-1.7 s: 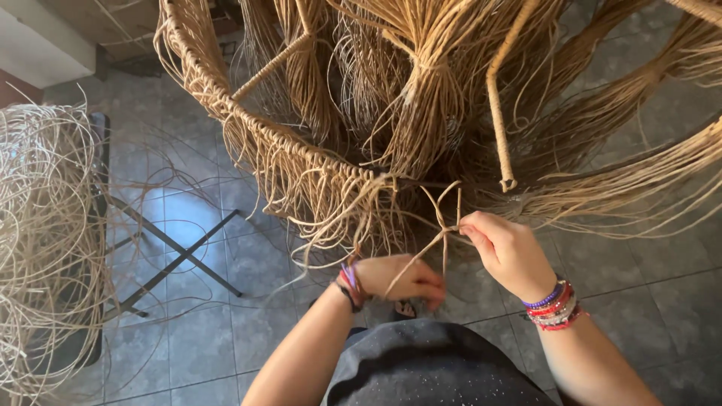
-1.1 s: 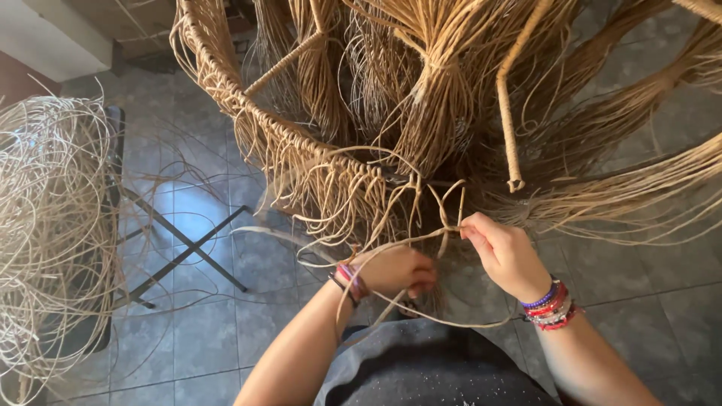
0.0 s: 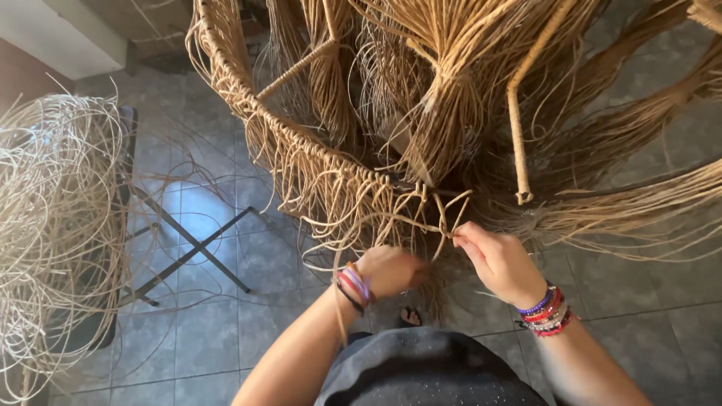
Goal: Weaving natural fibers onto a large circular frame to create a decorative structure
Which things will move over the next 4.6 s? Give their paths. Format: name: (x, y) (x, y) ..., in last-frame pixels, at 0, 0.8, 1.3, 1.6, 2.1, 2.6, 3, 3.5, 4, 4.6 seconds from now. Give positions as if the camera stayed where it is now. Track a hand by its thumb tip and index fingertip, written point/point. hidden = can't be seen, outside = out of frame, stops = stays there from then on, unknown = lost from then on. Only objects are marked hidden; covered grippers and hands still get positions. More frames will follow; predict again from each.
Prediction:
large circular frame with fiber fringe: (449, 99) (449, 99) (449, 99) (449, 99) (449, 99) (449, 99) (449, 99) (438, 104) (410, 93) (371, 73)
tan fiber strand: (448, 233) (413, 228) (407, 210) (414, 197) (412, 194) (416, 223) (405, 215) (383, 212) (370, 221) (346, 196)
left hand: (422, 278)/(414, 277) (408, 240)/(414, 211) (367, 165)/(397, 187) (372, 112)/(379, 153) (347, 103)/(369, 135) (376, 230)/(395, 260) (373, 224)/(382, 257) (371, 239)/(384, 263) (326, 258)/(364, 250) (246, 140)/(253, 138)
right hand: (458, 241)/(452, 241) (431, 239)/(420, 242) (433, 241)/(422, 244) (439, 241)/(435, 266) (433, 244)/(444, 267) (419, 286)/(411, 256) (448, 212)/(445, 179) (410, 195)/(443, 201) (419, 198)/(413, 176) (321, 211)/(322, 180)

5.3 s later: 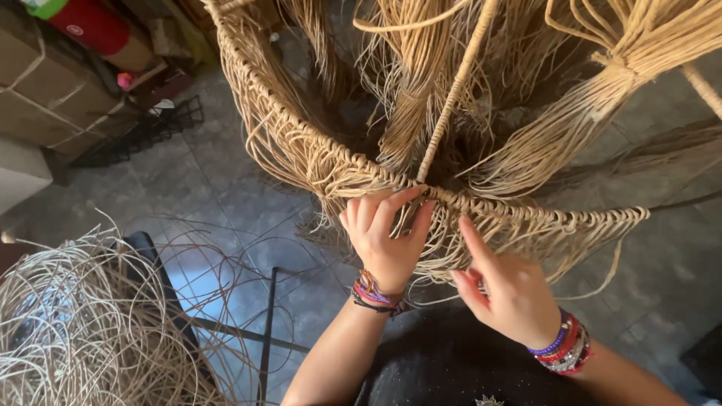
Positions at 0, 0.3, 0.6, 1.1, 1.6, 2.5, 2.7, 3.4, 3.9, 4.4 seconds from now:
left hand: (430, 196)/(418, 190) (428, 197)/(417, 191) (427, 194)/(415, 189) (450, 196)/(437, 211) (455, 201)/(446, 214) (452, 203)/(442, 220) (450, 203)/(440, 221) (508, 212)/(507, 210) (504, 214)/(501, 212) (502, 211)/(499, 211)
right hand: (454, 272)/(464, 225) (442, 276)/(452, 224) (447, 277)/(459, 225) (453, 278)/(466, 226) (456, 281)/(470, 229) (451, 282)/(480, 220) (454, 284)/(484, 223) (467, 291)/(494, 232) (472, 288)/(502, 230) (480, 287)/(518, 230)

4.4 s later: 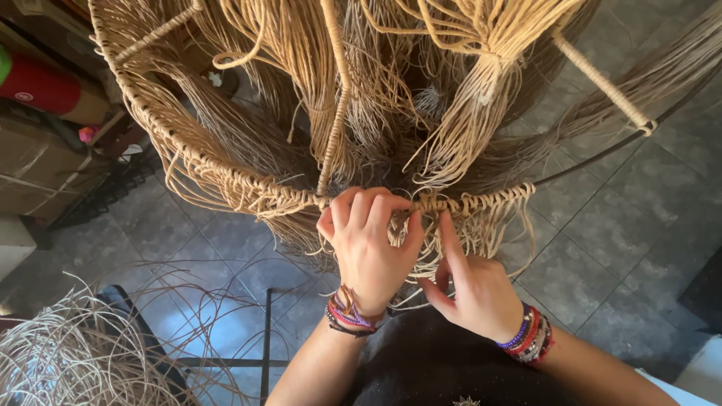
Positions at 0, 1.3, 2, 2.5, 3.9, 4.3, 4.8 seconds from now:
large circular frame with fiber fringe: (381, 96) (376, 97) (370, 102) (363, 103) (325, 184) stops
left hand: (412, 208)/(406, 209) (409, 210)/(405, 206) (465, 196)/(456, 196) (460, 196)/(455, 195) (381, 350)/(372, 346) outside outside
right hand: (424, 281)/(442, 220) (442, 279)/(462, 217) (456, 274)/(479, 211) (464, 271)/(490, 208) (436, 353)/(398, 328) outside outside

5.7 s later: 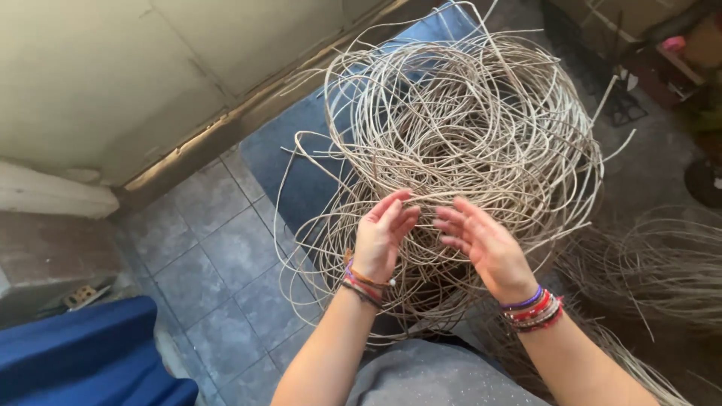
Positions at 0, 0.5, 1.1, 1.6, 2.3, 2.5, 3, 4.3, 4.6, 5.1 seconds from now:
tan fiber strand: (426, 200) (432, 277) (428, 335) (427, 377) outside outside outside (550, 377) (565, 350) (612, 350)
left hand: (400, 203)/(404, 191) (393, 261)/(396, 264) (428, 292)/(437, 323) (452, 327)/(484, 334) outside outside outside (534, 404)/outside (553, 351)/(574, 356) (626, 306)/(627, 317)
right hand: (467, 221)/(453, 196) (487, 250)/(480, 245) (478, 365)/(445, 337) outside outside outside outside (575, 377)/(561, 349) (566, 355)/(549, 354) (599, 389)/(579, 393)

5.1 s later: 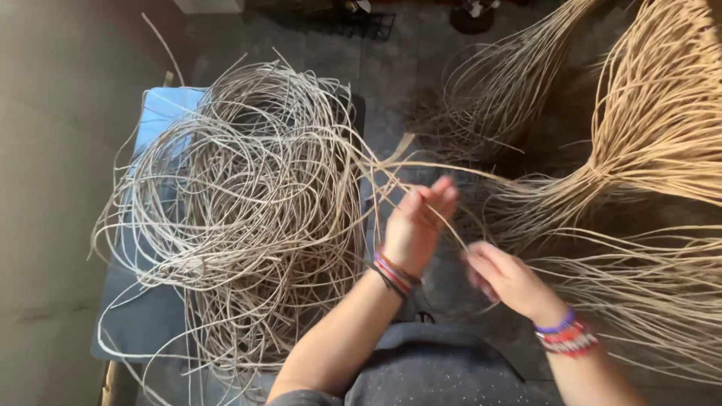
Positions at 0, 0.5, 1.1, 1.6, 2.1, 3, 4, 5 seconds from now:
tan fiber strand: (447, 226) (462, 245) (478, 260) (539, 274) (579, 355) outside outside outside
left hand: (420, 192)/(428, 198) (432, 210)/(446, 212) (446, 224)/(464, 228) (502, 251)/(539, 243) (598, 319)/(633, 313) outside outside outside
right hand: (468, 256)/(465, 270) (482, 273)/(472, 264) (499, 278)/(491, 287) (543, 279)/(525, 281) (585, 357)/(564, 377) outside outside outside

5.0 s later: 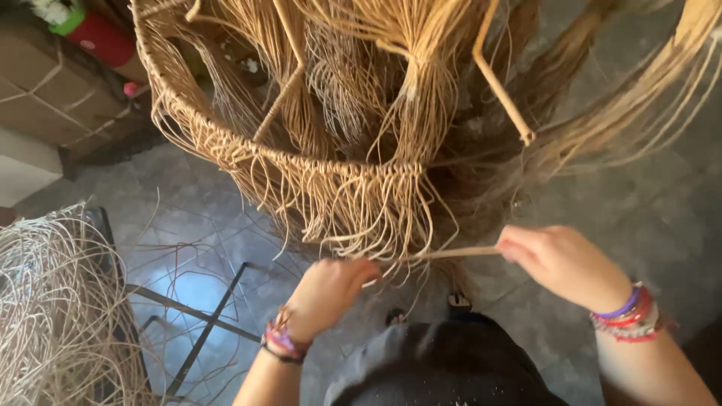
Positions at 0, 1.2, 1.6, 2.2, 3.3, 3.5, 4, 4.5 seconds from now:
tan fiber strand: (442, 254) (479, 174) (452, 161) (488, 177) (484, 174) (482, 174) (474, 181) (470, 181)
left hand: (369, 276)/(377, 272) (428, 221)/(421, 202) (466, 194)/(445, 154) (511, 209)/(503, 209) (457, 184)/(465, 154) (422, 169)/(434, 148) (378, 184)/(379, 165) (372, 198)/(367, 187)
right hand: (503, 247)/(510, 255) (545, 154)/(532, 155) (467, 147)/(462, 146) (507, 214)/(492, 199) (490, 190)/(489, 194) (490, 190)/(484, 190) (490, 196)/(478, 197) (491, 200)/(474, 207)

